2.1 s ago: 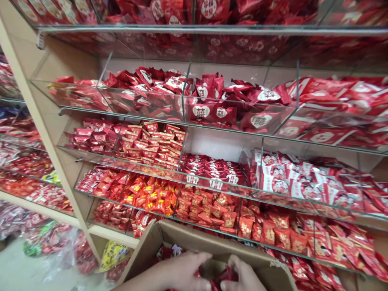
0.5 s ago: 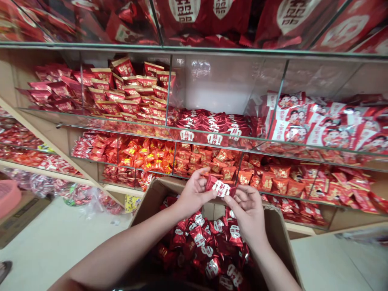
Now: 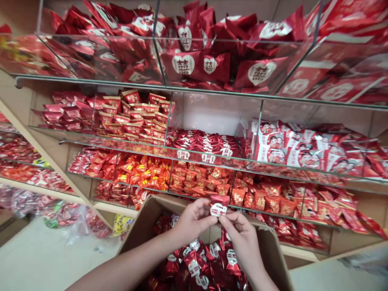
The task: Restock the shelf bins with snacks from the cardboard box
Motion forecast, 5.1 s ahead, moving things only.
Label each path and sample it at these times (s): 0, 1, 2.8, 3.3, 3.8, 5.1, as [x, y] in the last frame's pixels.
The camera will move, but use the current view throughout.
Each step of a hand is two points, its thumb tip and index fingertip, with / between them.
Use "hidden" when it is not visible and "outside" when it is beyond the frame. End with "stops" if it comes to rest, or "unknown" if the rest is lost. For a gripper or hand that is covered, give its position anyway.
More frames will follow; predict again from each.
dark red snack packet with white label: [219, 208] [234, 144] hidden hidden hidden hidden
left hand: [221, 219]/[217, 206] [229, 145]/[231, 139] [198, 249]/[205, 239] [209, 226]/[210, 214] [212, 217]/[209, 201] [205, 156]/[207, 155]
right hand: [223, 219]/[223, 222] [214, 228]/[216, 238] unknown

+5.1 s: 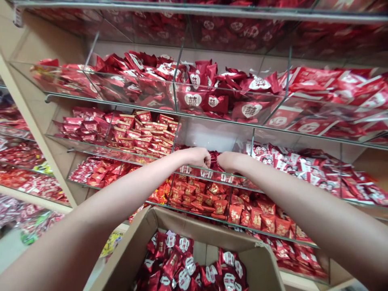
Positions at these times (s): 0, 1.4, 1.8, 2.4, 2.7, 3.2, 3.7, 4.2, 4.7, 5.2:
dark red snack packet with white label: hidden hidden hidden [209, 240] [213, 231] [209, 240] [220, 216] [182, 164] [180, 169] hidden
left hand: [207, 171]/[208, 170] [196, 273]/[203, 267] [195, 272]/[203, 256] [214, 238]/[214, 230] [213, 230]/[214, 216] [216, 238]/[216, 234] [202, 217]/[205, 222] [206, 230]/[206, 228] [203, 233]/[208, 233] [203, 232]/[208, 233]

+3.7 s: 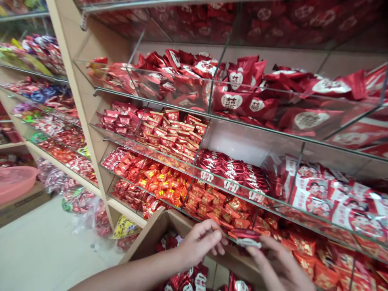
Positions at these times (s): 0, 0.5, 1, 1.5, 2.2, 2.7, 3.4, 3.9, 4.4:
dark red snack packet with white label: [246, 239] [205, 168] [201, 173] hidden hidden hidden hidden hidden hidden
dark red snack packet with white label: hidden hidden hidden hidden hidden [215, 283] [231, 254] [228, 254] [261, 224]
left hand: [223, 235]/[224, 240] [223, 248]/[222, 245] [219, 251]/[224, 252] [219, 250]/[223, 252] [187, 289]/[197, 273] outside/[215, 276] [235, 254]/[227, 254] [234, 273]/[229, 252] [226, 211]/[236, 205]
right hand: [253, 239]/[255, 225] [209, 166]/[210, 167] [206, 173]/[206, 173] [232, 179]/[233, 178] outside/[205, 278] [216, 272]/[215, 281] [237, 264]/[237, 251] [235, 263]/[233, 259] [273, 234]/[270, 226]

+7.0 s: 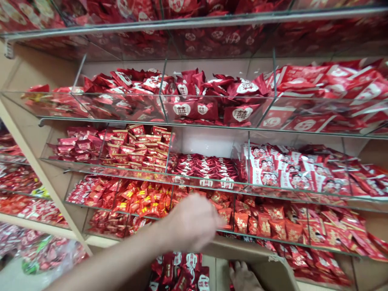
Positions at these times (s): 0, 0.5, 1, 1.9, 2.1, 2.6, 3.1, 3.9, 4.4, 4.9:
dark red snack packet with white label: hidden hidden [221, 246] [215, 275] [220, 255] [229, 163] hidden hidden hidden hidden
left hand: [215, 227]/[226, 226] [206, 277]/[214, 265] [229, 245]/[225, 233] [225, 266]/[225, 260] [223, 257]/[221, 254] [210, 178]/[211, 174] [206, 180]/[206, 177] [214, 255]/[218, 259] unknown
right hand: [238, 282]/[226, 271] [236, 277]/[228, 279] [233, 239]/[231, 238] [225, 254]/[225, 264] [220, 263]/[219, 249] [231, 166]/[229, 162] [226, 183]/[225, 180] unknown

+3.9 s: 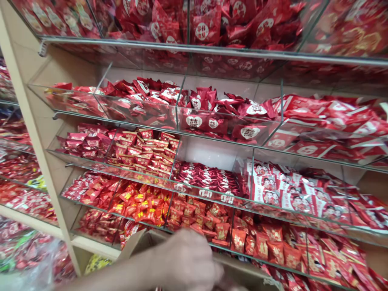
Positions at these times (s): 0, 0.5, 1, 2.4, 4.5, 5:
dark red snack packet with white label: hidden hidden [210, 290] [220, 241] [193, 160] [193, 160]

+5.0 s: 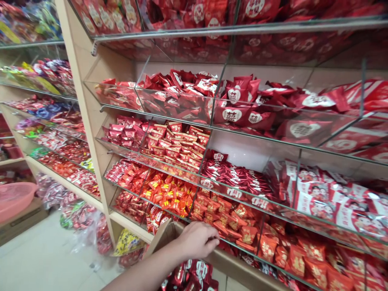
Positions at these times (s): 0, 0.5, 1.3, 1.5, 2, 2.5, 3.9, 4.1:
dark red snack packet with white label: hidden [227, 258] [230, 242] [237, 260] [246, 253] [229, 150] hidden hidden
left hand: [218, 242]/[218, 243] [227, 250]/[228, 243] [238, 251]/[239, 246] [238, 265]/[236, 245] [223, 237]/[226, 226] [213, 235]/[219, 225] [215, 238]/[218, 235] [215, 238]/[217, 235]

